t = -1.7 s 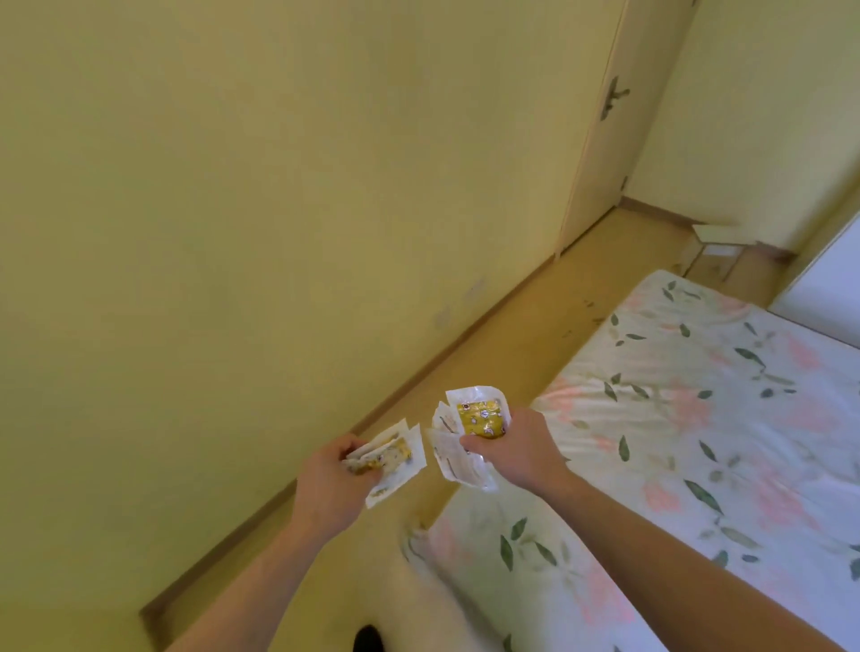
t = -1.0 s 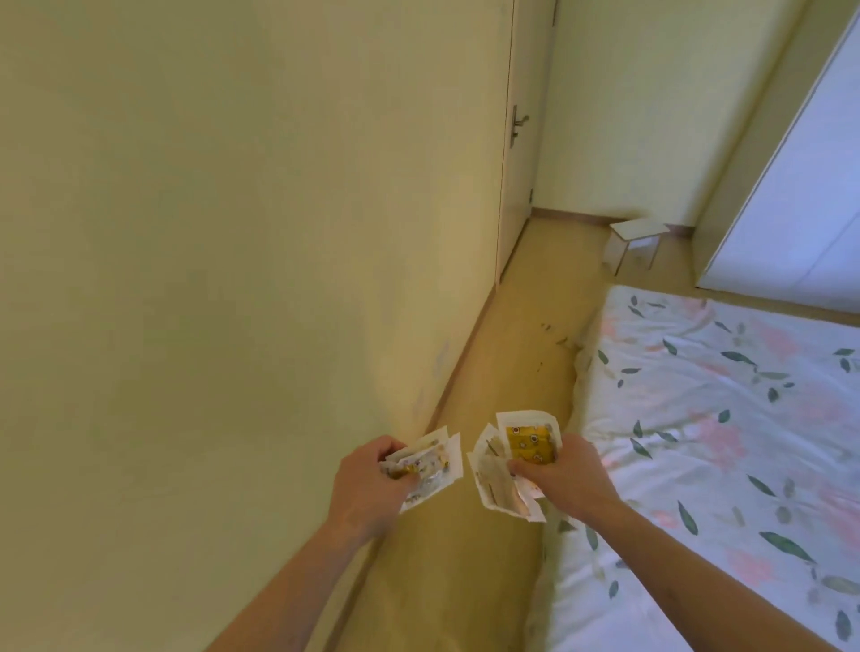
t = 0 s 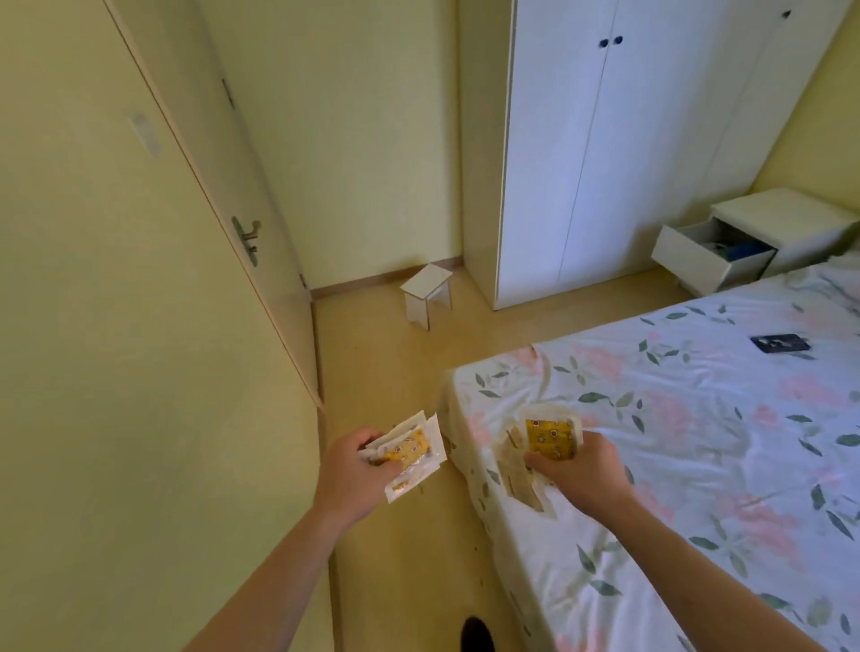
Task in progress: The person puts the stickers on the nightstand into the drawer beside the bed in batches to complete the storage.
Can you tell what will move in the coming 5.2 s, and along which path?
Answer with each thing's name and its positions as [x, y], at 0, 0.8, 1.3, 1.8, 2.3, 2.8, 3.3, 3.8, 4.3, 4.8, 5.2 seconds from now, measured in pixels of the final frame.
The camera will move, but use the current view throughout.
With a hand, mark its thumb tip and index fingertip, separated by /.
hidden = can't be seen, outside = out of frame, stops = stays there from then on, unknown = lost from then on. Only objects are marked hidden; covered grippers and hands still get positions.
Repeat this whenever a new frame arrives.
bunch of yellow sticker packets: [407, 453] [360, 222] [407, 163] [454, 124] [527, 120] [614, 115] [670, 117] [717, 126] [740, 133] [752, 153] [742, 168]
bunch of yellow sticker packets: [540, 452] [439, 245] [467, 202] [500, 157] [555, 157] [640, 153] [698, 148] [752, 169] [765, 180] [771, 190] [771, 182]
left hand: [396, 463]/[390, 451] [361, 247]/[360, 238] [405, 186]/[406, 181] [451, 145]/[451, 140] [524, 138]/[525, 133] [609, 134]/[609, 131] [663, 134]/[663, 131] [706, 144]/[705, 142] [724, 153]/[722, 151] [738, 170]/[735, 172] [728, 183]/[719, 185]
right hand: [529, 451]/[546, 464] [434, 250]/[441, 254] [462, 206]/[465, 206] [494, 160]/[497, 162] [551, 156]/[552, 161] [634, 153]/[634, 158] [692, 148]/[694, 151] [745, 165]/[750, 174] [759, 176]/[763, 183] [760, 188]/[765, 191] [761, 183]/[773, 180]

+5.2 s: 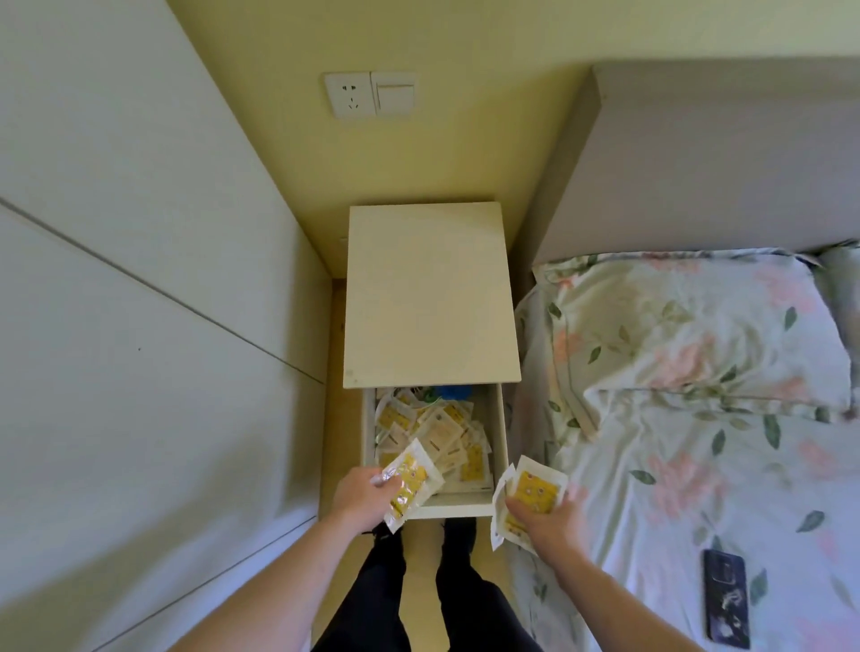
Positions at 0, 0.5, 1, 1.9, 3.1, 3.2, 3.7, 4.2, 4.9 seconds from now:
bunch of yellow sticker packets: [410, 480] [402, 451] [402, 451] hidden hidden hidden hidden hidden hidden
bunch of yellow sticker packets: [529, 499] [515, 476] [500, 471] hidden hidden hidden hidden hidden hidden
left hand: [398, 477]/[390, 496] [383, 496]/[377, 484] [355, 520]/[355, 509] [486, 544]/[501, 516] unknown
right hand: [509, 508]/[542, 512] [498, 477]/[517, 482] [487, 470]/[500, 471] [585, 610]/[631, 572] unknown

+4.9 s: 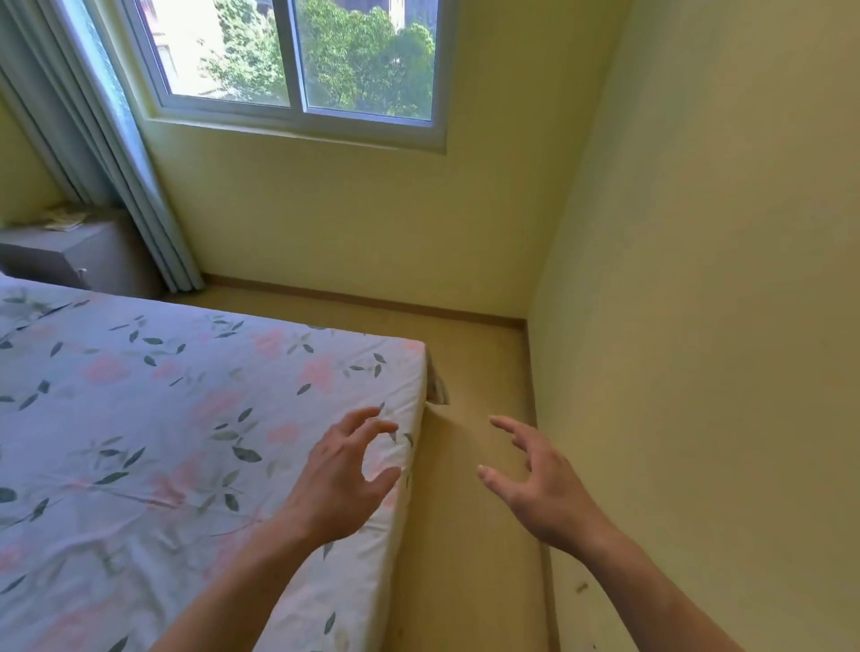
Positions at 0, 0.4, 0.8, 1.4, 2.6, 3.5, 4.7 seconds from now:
left hand: [400, 469]/[399, 430] [430, 307]/[425, 285] [401, 254]/[390, 237] [408, 170]/[399, 159] [254, 145]/[241, 138] [118, 141]/[105, 135] [40, 179]/[35, 185]
right hand: [479, 472]/[489, 418] [491, 302]/[493, 274] [455, 221]/[450, 201] [434, 163]/[428, 151] [274, 126]/[260, 119] [128, 125]/[113, 122] [64, 170]/[63, 172]

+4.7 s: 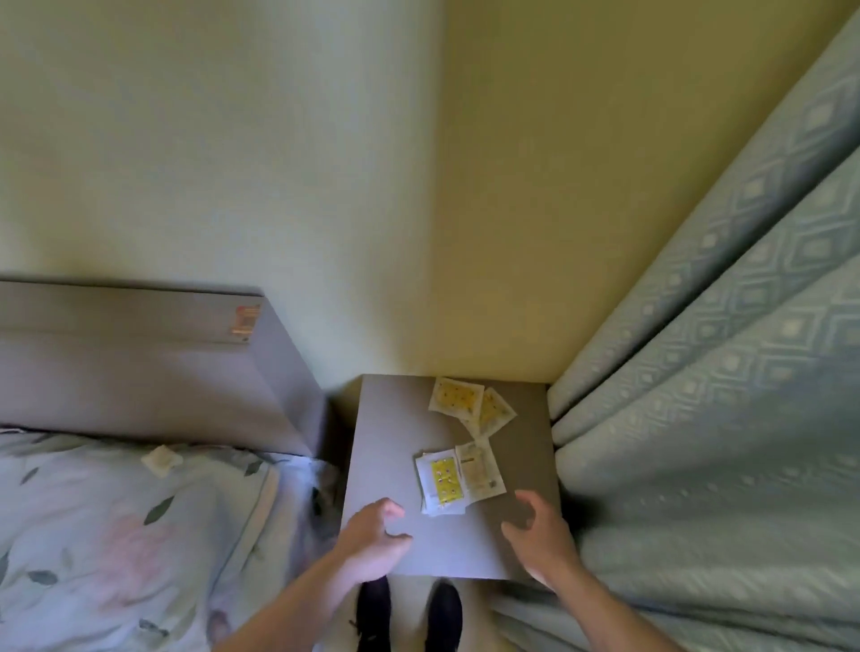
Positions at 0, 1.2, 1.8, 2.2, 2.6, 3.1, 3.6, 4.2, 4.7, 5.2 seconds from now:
small stack of yellow sticker packets: [442, 481] [438, 476] [454, 476] [427, 478] [394, 457] [396, 459] [397, 460] [395, 462] [339, 516] outside
fan of white and yellow sticker packets: [480, 469] [484, 460] [487, 416] [495, 439] [477, 432] [477, 438] [466, 434] [456, 420] [441, 516] outside
left hand: [408, 538]/[403, 514] [417, 482]/[416, 481] [439, 473]/[433, 480] [408, 481]/[403, 473] [380, 454]/[375, 459] [382, 455]/[374, 461] [381, 453]/[374, 461] [378, 455]/[371, 461] [318, 533]/[303, 546] outside
right hand: [503, 530]/[511, 499] [503, 465]/[503, 471] [486, 411]/[504, 404] [495, 441]/[501, 440] [480, 426]/[490, 424] [468, 433]/[492, 405] [467, 431]/[471, 432] [458, 420]/[460, 420] [437, 514]/[442, 512] outside

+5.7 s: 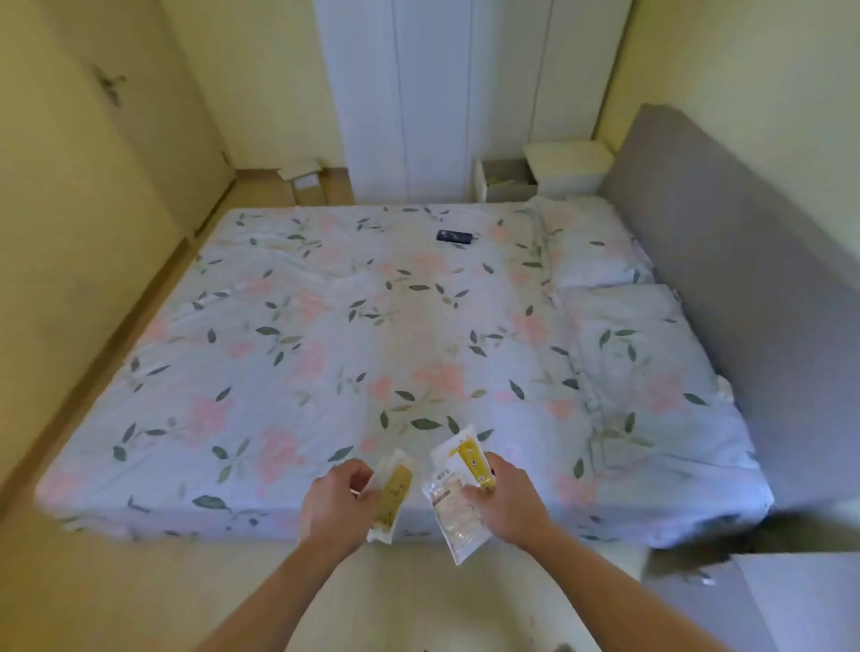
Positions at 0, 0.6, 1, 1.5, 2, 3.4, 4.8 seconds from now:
small stack of yellow sticker packets: [391, 495] [37, 500] outside outside outside outside [180, 60]
fan of white and yellow sticker packets: [461, 493] [135, 451] outside outside outside [27, 146] [203, 73]
left hand: [371, 489]/[367, 491] [27, 500]/[18, 501] outside outside outside outside [177, 58]/[177, 57]
right hand: [458, 487]/[462, 475] [138, 445]/[144, 433] outside outside outside [27, 142]/[35, 139] [204, 74]/[206, 71]

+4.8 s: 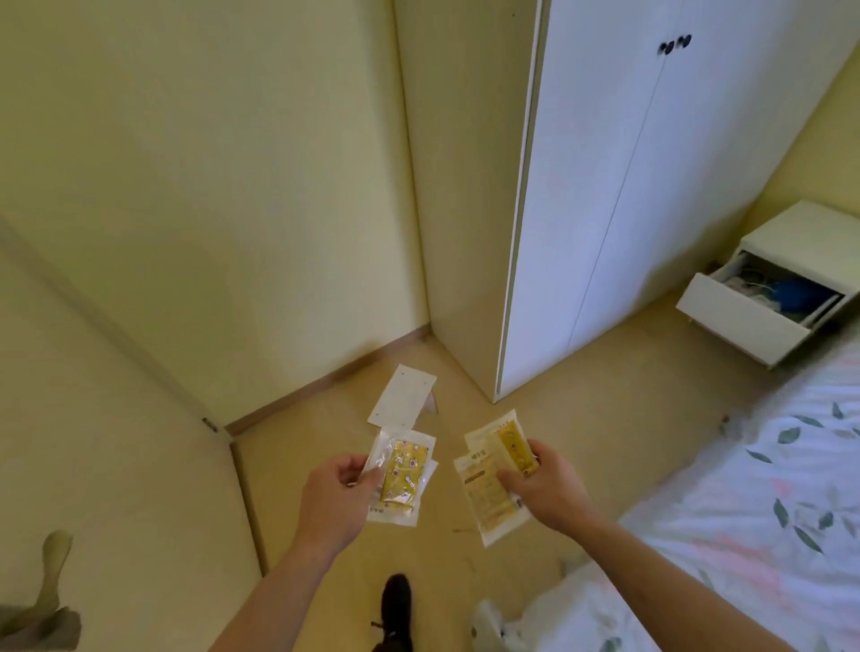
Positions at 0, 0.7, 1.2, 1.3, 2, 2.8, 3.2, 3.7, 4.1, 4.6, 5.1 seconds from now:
small stack of yellow sticker packets: [402, 475] [521, 342] [610, 309] [622, 307] [725, 283] [769, 279] [757, 285] [733, 280] stops
fan of white and yellow sticker packets: [496, 476] [599, 337] [702, 276] [721, 271] [842, 238] outside outside outside [823, 240] [809, 276] [807, 284]
left hand: [382, 471]/[385, 471] [516, 278]/[513, 283] [632, 231]/[629, 235] [645, 229]/[640, 233] [760, 206]/[752, 207] [823, 212]/[818, 215] [818, 214]/[807, 215] [790, 214]/[784, 215] [774, 223]/[770, 223] [752, 253]/[750, 255] [735, 268]/[737, 269]
right hand: [501, 474]/[503, 463] [603, 332]/[610, 331] [708, 272]/[717, 273] [723, 268]/[731, 269] [850, 236]/[856, 236] outside outside outside [833, 238]/[827, 243] [816, 275]/[814, 280] [808, 279]/[805, 288]

